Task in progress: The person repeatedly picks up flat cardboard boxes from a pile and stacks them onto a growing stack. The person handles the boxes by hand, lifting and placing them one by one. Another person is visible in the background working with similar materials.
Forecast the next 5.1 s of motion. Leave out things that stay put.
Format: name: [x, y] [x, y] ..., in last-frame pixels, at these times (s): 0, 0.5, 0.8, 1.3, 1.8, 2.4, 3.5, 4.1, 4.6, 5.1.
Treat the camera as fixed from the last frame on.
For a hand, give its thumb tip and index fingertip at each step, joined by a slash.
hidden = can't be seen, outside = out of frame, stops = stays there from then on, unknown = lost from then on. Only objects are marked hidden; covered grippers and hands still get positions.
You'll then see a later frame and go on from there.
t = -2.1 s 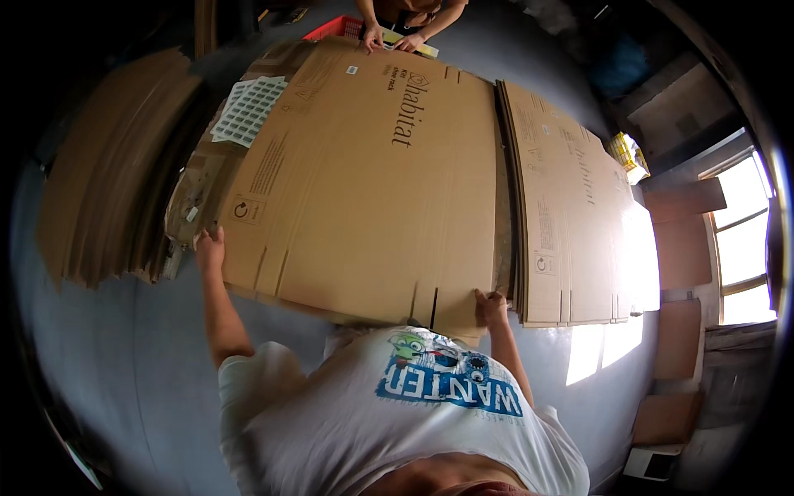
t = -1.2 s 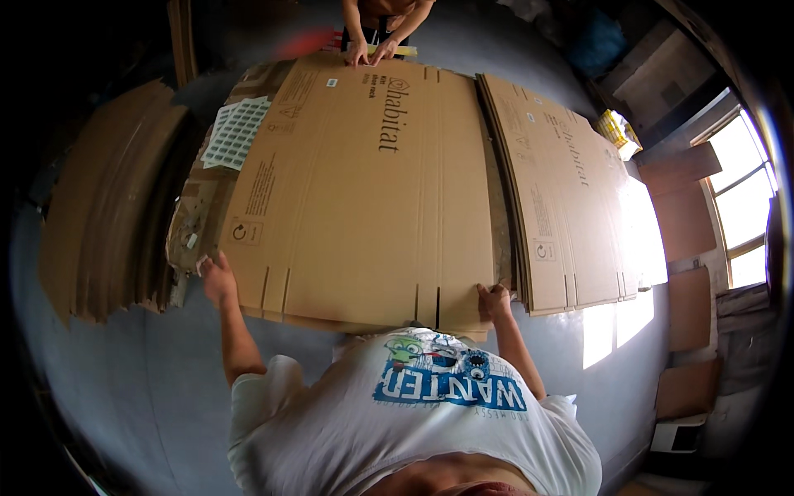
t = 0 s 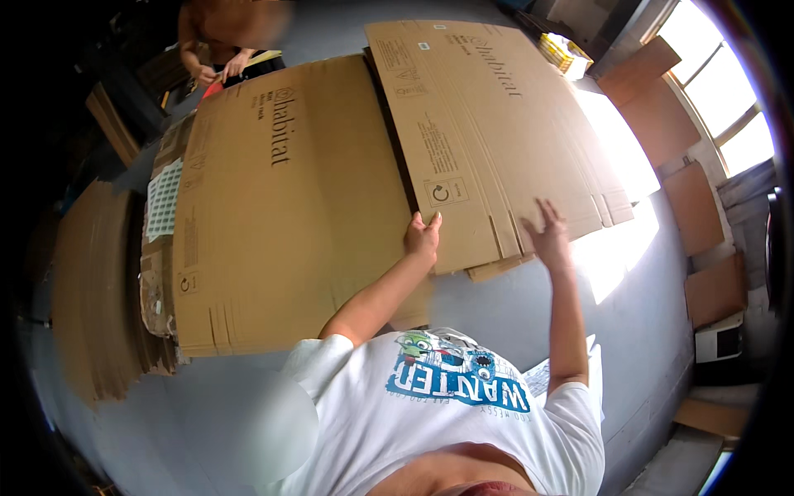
flat cardboard box: [490, 136] [491, 137] [469, 133] [469, 133] [469, 133] [469, 133] hidden hidden hidden hidden
flat cardboard box: [288, 205] [288, 205] [276, 226] [267, 216] [270, 211] [270, 209] [469, 147] [508, 161] [513, 159] [543, 181]
bundle of flat cardboard boxes: [480, 138] [480, 138] [480, 138] [480, 138] [480, 138] [480, 138] [480, 138] [480, 138] [511, 162] [522, 183]
left hand: [440, 213]/[435, 214] [291, 255]/[288, 255] [191, 320]/[178, 327] [184, 318]/[181, 327] [181, 311]/[181, 321] [181, 311]/[179, 319] [396, 219]/[388, 220] [444, 226]/[425, 240] [424, 225]/[427, 231] [532, 168]/[526, 164]
right hand: [524, 221]/[539, 200] [481, 259]/[496, 234] [450, 272]/[456, 261] [421, 281]/[431, 277] [418, 272]/[425, 283] [415, 271]/[421, 282] [537, 220]/[553, 200] [550, 215]/[559, 199] [593, 193]/[597, 200] [572, 205]/[565, 219]

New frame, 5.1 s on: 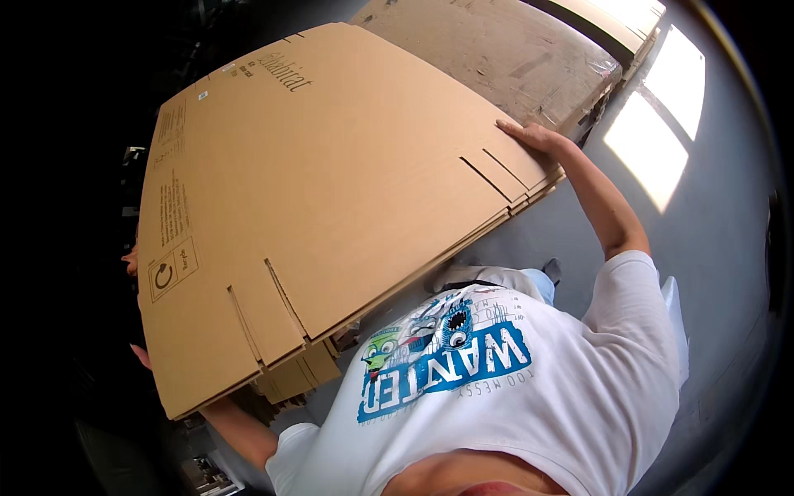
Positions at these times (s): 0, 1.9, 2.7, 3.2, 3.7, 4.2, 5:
bundle of flat cardboard boxes: [323, 188] outside hidden [237, 34] outside outside outside
left hand: [147, 352]/[165, 316] [406, 56]/[430, 59] unknown

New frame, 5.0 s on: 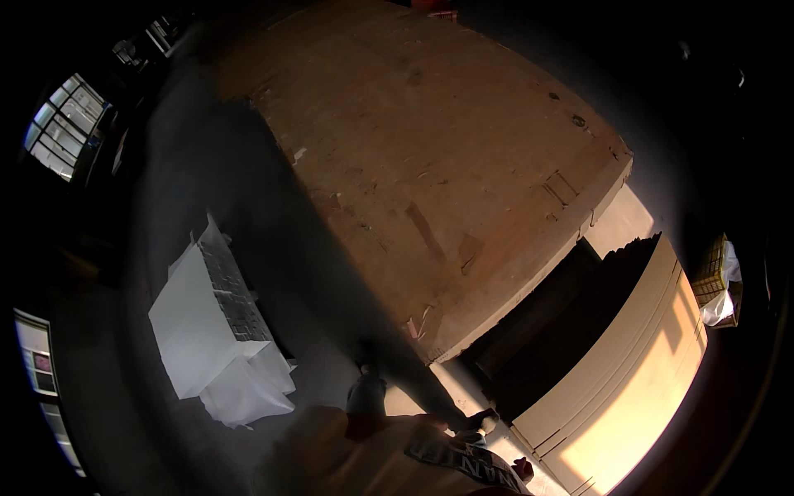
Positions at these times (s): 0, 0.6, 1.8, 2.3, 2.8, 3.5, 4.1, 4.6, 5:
bundle of flat cardboard boxes: hidden hidden [220, 26] [220, 26] [215, 32] [230, 40] [230, 45] [228, 44] [229, 23]
left hand: [446, 436]/[439, 426] [234, 275]/[233, 276] [177, 111]/[182, 117] [185, 63]/[192, 71] [199, 50]/[205, 56] [210, 89]/[213, 93] [202, 106]/[204, 111] [193, 94]/[196, 98] [195, 64]/[200, 67]
right hand: [527, 452]/[516, 459] [402, 258]/[405, 264] [202, 69]/[203, 72] [211, 43]/[217, 52] [207, 46]/[215, 50] [225, 51]/[231, 54] [221, 46]/[230, 50] [224, 67]/[230, 74] [227, 67]/[232, 71]

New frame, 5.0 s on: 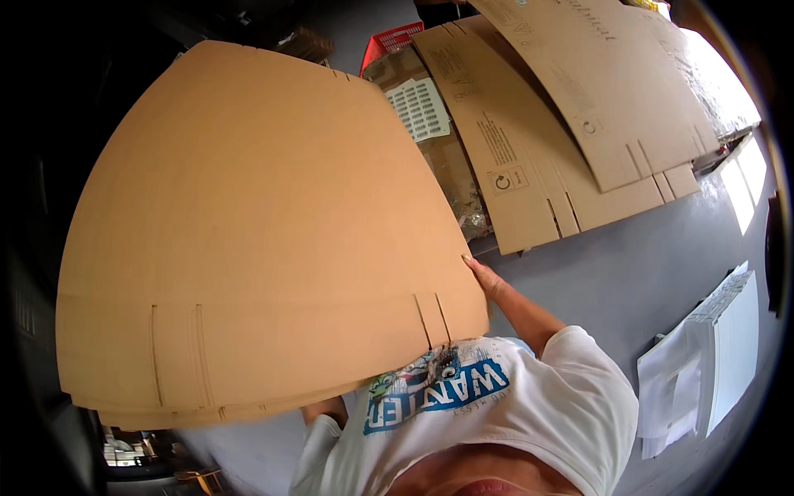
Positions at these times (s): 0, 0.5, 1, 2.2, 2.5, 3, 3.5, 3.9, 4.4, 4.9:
bundle of flat cardboard boxes: [261, 229] [266, 127] [525, 71] [547, 126] [531, 116] [537, 112] [520, 104] stops
bundle of flat cardboard boxes: hidden [272, 269] [272, 269] [272, 269] [272, 269] [272, 269] [272, 269] [290, 312] [261, 301] [273, 285]
left hand: [303, 381]/[316, 372] [378, 216]/[397, 212] [457, 262]/[484, 260] [461, 257]/[479, 248] [465, 224]/[479, 222] [492, 190]/[490, 207] [307, 398]/[322, 396] [301, 365]/[312, 359] [275, 368]/[282, 356] [307, 349]/[314, 335]
right hand: [460, 258]/[452, 262] [433, 339]/[428, 146] [633, 290]/[628, 156] [719, 170]/[705, 158] [692, 174]/[680, 167] [678, 168]/[663, 176] [407, 269]/[418, 253] [308, 341]/[321, 333] [341, 332]/[344, 348] [340, 309]/[344, 309]

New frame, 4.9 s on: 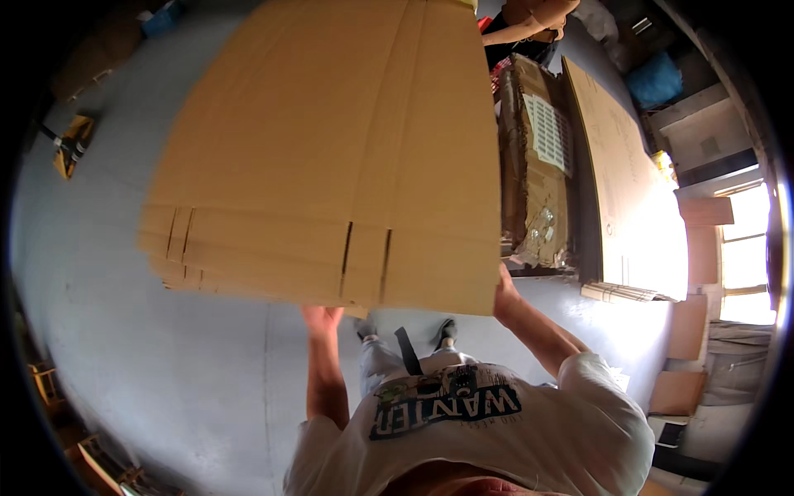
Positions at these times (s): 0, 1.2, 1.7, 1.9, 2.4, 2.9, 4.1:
bundle of flat cardboard boxes: [335, 155] [481, 182] [543, 80] [638, 74] [640, 185] [635, 191] [632, 206]
flat cardboard box: hidden hidden hidden hidden [660, 202] [659, 202] [641, 206]
left hand: [297, 280]/[318, 262] [370, 263]/[377, 257] [448, 271]/[439, 251] [608, 259]/[589, 222] [640, 241]/[646, 225] [629, 202]/[624, 175] [607, 239]/[603, 234]
right hand: [471, 263]/[460, 261] [585, 279]/[571, 268] [580, 265]/[556, 255] [595, 259]/[572, 245] [571, 232]/[569, 218] [607, 313]/[594, 307] [676, 264]/[666, 259]

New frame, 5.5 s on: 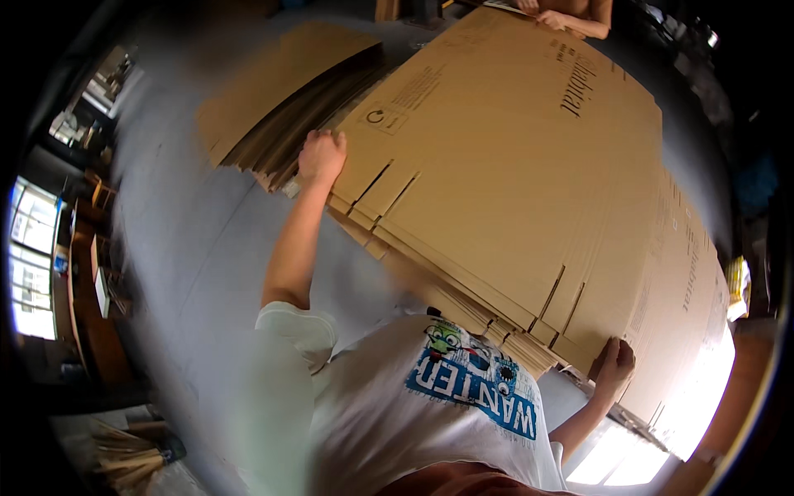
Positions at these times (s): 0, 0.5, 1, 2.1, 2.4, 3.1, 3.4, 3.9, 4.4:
bundle of flat cardboard boxes: [515, 186] [521, 167] [515, 168] [522, 165] [531, 180] stops
flat cardboard box: [519, 180] [494, 164] [509, 158] [527, 155] [526, 155] [615, 254] [676, 315] [669, 332] [674, 325]
left hand: [342, 134]/[328, 137] [336, 131]/[334, 132] [342, 128]/[328, 126] [344, 138]/[330, 138] [342, 138]/[328, 139] [364, 147]/[372, 142] [617, 254]/[603, 227] [621, 358]/[624, 350] [373, 166]/[346, 149]
right hand: [616, 341]/[621, 340] [635, 331]/[630, 325] [630, 328]/[623, 348] [632, 337]/[625, 348] [631, 336]/[625, 347] [679, 374]/[681, 361] [685, 411]/[682, 384] [624, 376]/[625, 373] [617, 387]/[619, 397]

